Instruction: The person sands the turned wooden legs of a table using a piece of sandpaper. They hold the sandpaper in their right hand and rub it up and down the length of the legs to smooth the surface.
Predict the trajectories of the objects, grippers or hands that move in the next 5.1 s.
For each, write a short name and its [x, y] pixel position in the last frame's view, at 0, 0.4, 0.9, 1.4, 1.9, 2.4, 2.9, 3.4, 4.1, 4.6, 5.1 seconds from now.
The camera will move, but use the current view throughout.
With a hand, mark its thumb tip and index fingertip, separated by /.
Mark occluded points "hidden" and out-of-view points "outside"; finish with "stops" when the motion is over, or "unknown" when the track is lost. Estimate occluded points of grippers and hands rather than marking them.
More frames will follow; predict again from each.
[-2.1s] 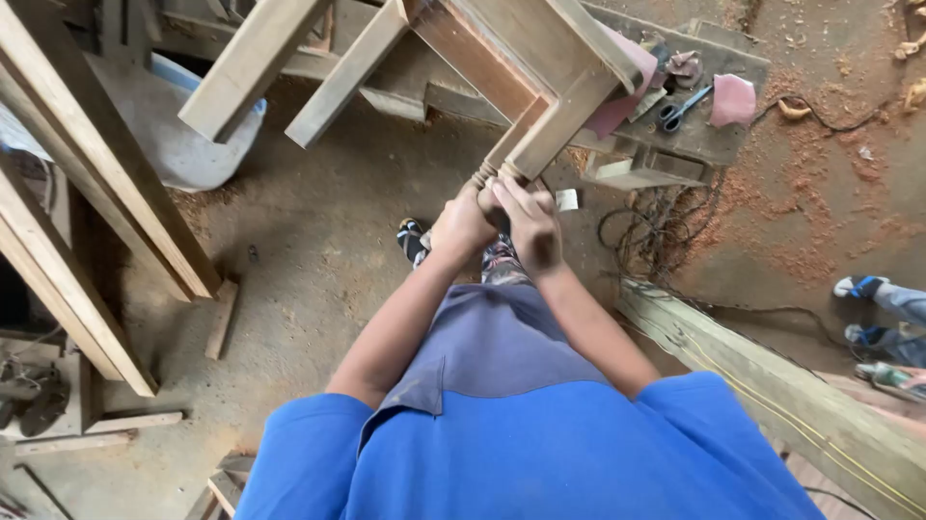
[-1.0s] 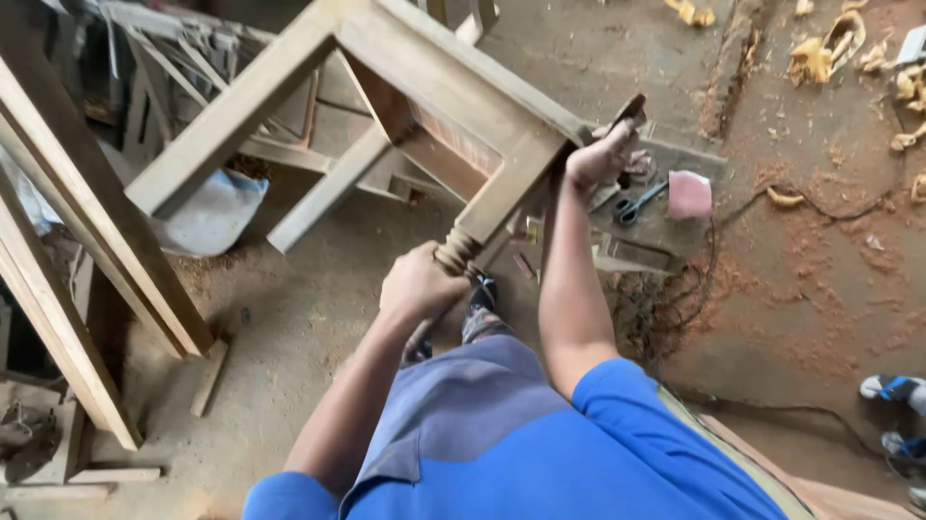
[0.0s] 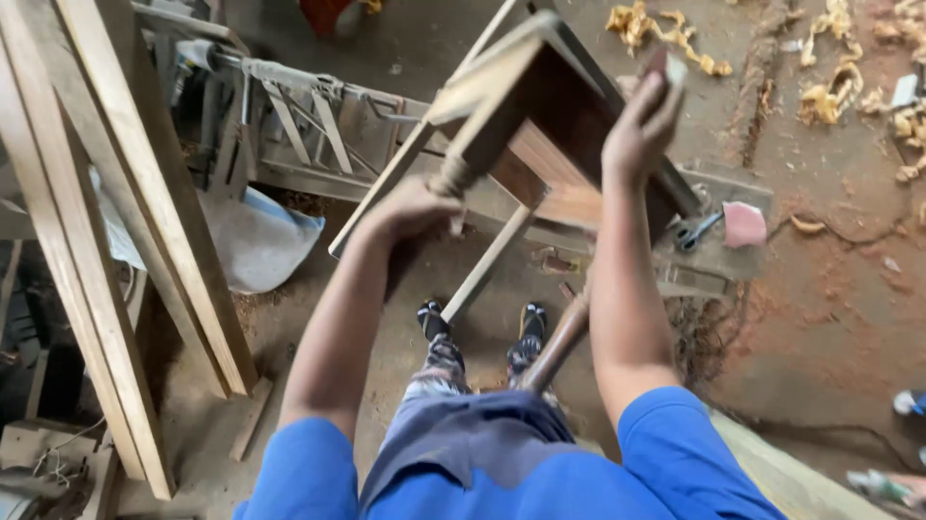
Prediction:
wooden chair with turned legs: [543, 137] [501, 167] [482, 162] [466, 158] [467, 146] [466, 148] [469, 153] [475, 157] [466, 155] [480, 161] [477, 159]
small folded piece of sandpaper: [666, 68] [587, 133] [507, 199] [367, 188] [372, 238] [379, 207] [363, 245] [354, 305] [353, 240] [356, 293] [357, 307]
left hand: [458, 216]/[459, 207] [400, 233]/[396, 227] [375, 275]/[359, 267] [355, 278]/[356, 269] [362, 297]/[367, 280] [339, 332]/[353, 305] [332, 340]/[356, 311] [330, 355]/[349, 334] [319, 352]/[340, 329] [330, 358]/[354, 334] [329, 357]/[351, 336]
right hand: [658, 83]/[666, 66] [610, 284]/[606, 282] [508, 205]/[507, 201] [355, 187]/[380, 195] [363, 232]/[381, 245] [377, 205]/[390, 227] [332, 236]/[355, 259] [337, 301]/[358, 326] [347, 242]/[366, 261] [344, 297]/[384, 289] [359, 280]/[416, 254]

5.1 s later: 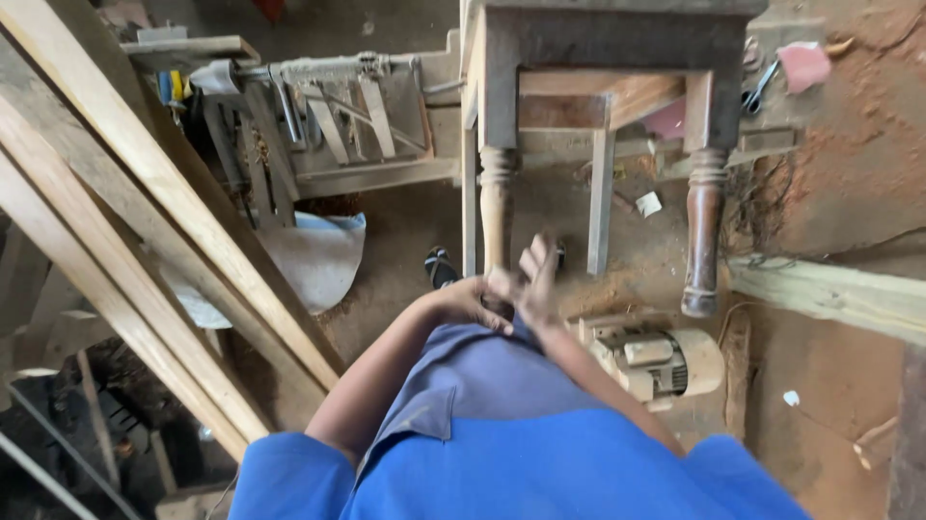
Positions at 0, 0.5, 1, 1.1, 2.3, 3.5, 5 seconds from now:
small folded piece of sandpaper: [503, 282] [498, 242] [499, 206] [502, 195] [502, 193] [498, 285] [510, 211]
left hand: [516, 337]/[517, 311] [515, 333]/[511, 302] [514, 338]/[510, 305] [514, 338]/[510, 305] [514, 336]/[510, 310] [523, 325]/[516, 314] [427, 310]/[415, 304]
right hand: [499, 255]/[538, 209] [509, 220]/[543, 190] [478, 207]/[556, 164] [490, 201]/[551, 164] [491, 188]/[519, 158] [491, 244]/[473, 251] [496, 257]/[477, 260]

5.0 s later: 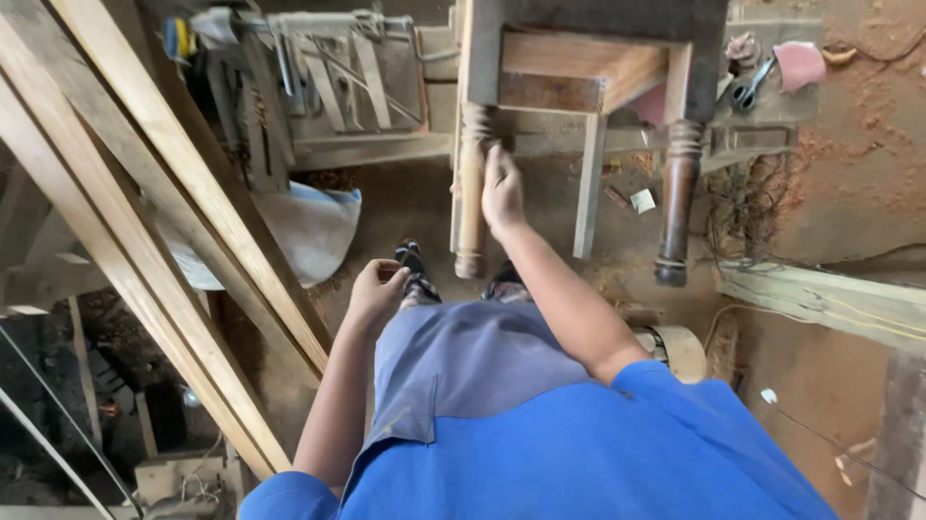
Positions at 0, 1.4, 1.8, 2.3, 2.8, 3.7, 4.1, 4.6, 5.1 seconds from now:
small folded piece of sandpaper: [489, 166] [490, 178] [479, 213] [481, 229] [483, 232] [475, 247] [476, 207] [487, 219] [488, 207]
left hand: [409, 269]/[398, 264] [371, 257]/[363, 254] [372, 268]/[364, 265] [370, 266]/[363, 263] [380, 261]/[373, 262] [385, 261]/[378, 258] [401, 220]/[395, 218] [514, 66]/[518, 52] [502, 70]/[518, 59]
right hand: [472, 209]/[455, 214] [483, 173]/[497, 167] [456, 206]/[476, 196] [469, 222]/[476, 213] [479, 158]/[484, 157] [482, 237]/[466, 228] [484, 188]/[455, 210] [494, 203]/[453, 206] [495, 193]/[459, 203]

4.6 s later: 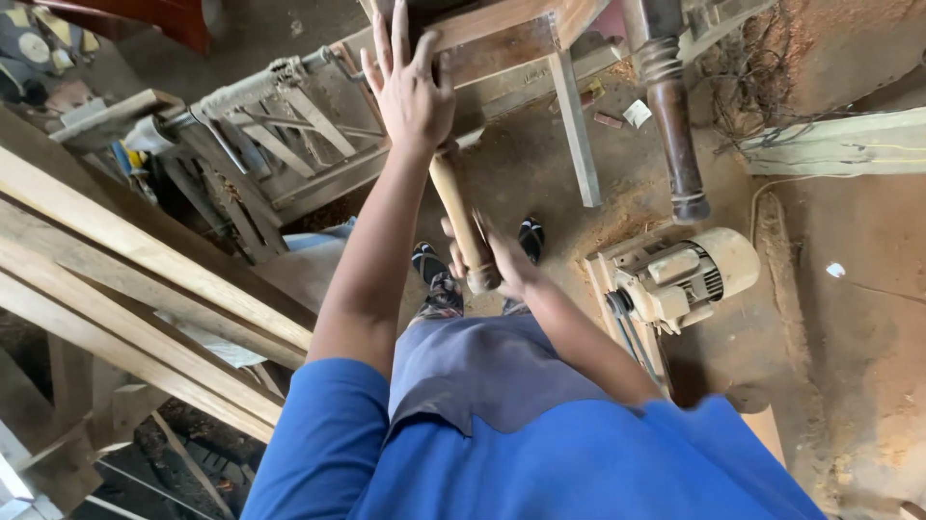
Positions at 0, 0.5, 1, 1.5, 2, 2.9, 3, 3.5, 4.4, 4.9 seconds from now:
wooden chair with turned legs: [518, 14] [516, 7] [518, 13] [516, 13] [513, 10] [525, 37] stops
small folded piece of sandpaper: [479, 231] [475, 220] [469, 209] [465, 181] [469, 211] [481, 261] [482, 262] [470, 251] [476, 273] [485, 260]
left hand: [446, 59]/[445, 42] [436, 69]/[447, 50] [430, 62]/[425, 14] [412, 73]/[381, 14] [415, 82]/[393, 18] [422, 258]/[437, 247] [441, 281]/[455, 268] [489, 310]/[474, 271] [421, 286]/[427, 274] [492, 251]/[489, 262]
right hand: [480, 214]/[441, 230] [477, 205]/[445, 225] [473, 189]/[453, 217] [472, 164]/[446, 204] [466, 200]/[458, 219] [467, 261]/[473, 212] [466, 260]/[475, 213] [471, 242]/[472, 207] [465, 283]/[464, 245] [532, 255]/[488, 259]

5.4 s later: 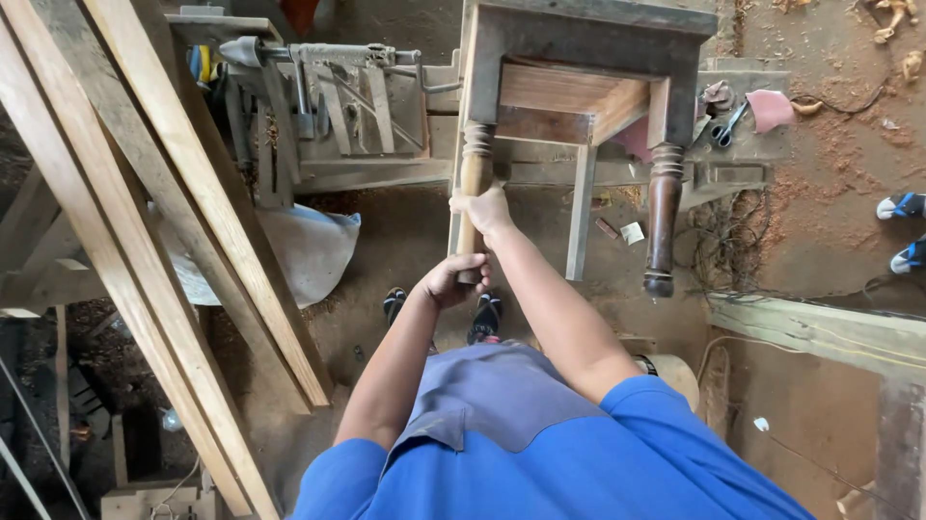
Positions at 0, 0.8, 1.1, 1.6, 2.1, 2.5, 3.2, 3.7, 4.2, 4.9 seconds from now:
wooden chair with turned legs: [576, 87] [574, 90] [571, 81] [577, 83] [570, 80] [573, 82] [573, 88] [564, 88] [567, 91] [568, 118]
small folded piece of sandpaper: [469, 274] [462, 267] [462, 249] hidden hidden hidden hidden [466, 270] [486, 246] [518, 206]
left hand: [490, 259]/[487, 265] [476, 252]/[485, 253] [483, 255]/[475, 251] [489, 245]/[439, 235] [487, 258]/[447, 251] [452, 251]/[451, 246] [468, 255]/[455, 252] [473, 262]/[484, 248] [457, 249]/[445, 232] [512, 216]/[526, 161]
right hand: [446, 201]/[464, 182] [448, 192]/[470, 167] [449, 190]/[473, 162] [452, 188]/[475, 163] [449, 192]/[465, 163] [449, 197]/[465, 168] [450, 191]/[467, 163] [449, 192]/[464, 166] [449, 192]/[465, 168] [528, 208]/[521, 199]

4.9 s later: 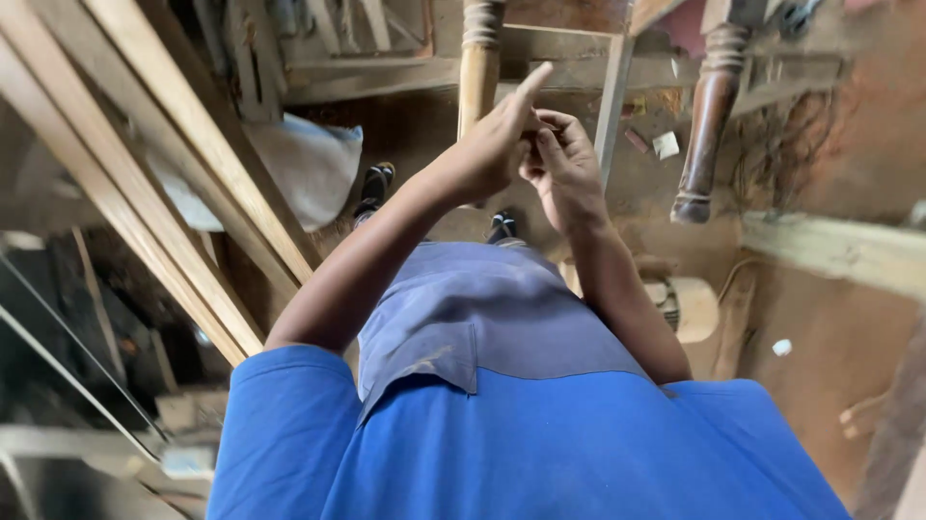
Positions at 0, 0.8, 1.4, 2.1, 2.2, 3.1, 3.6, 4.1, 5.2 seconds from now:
wooden chair with turned legs: [600, 6] outside outside outside outside outside outside outside outside
small folded piece of sandpaper: [532, 130] [466, 187] [462, 177] [465, 177] [467, 176] [454, 173] [457, 178] [457, 179] [463, 173]
left hand: [525, 143]/[543, 71] [479, 98]/[480, 96] [474, 95]/[479, 93] [467, 88]/[481, 90] [468, 86]/[482, 89] [467, 87]/[478, 90] [470, 84]/[485, 88] [470, 90]/[484, 88] [467, 82]/[482, 84]
right hand: [544, 132]/[536, 121] [456, 189]/[471, 187] [444, 182]/[460, 165] [439, 187]/[447, 185] [445, 191]/[448, 187] [448, 172]/[490, 161] [445, 180]/[496, 176] [451, 182]/[502, 172] [446, 173]/[455, 173]

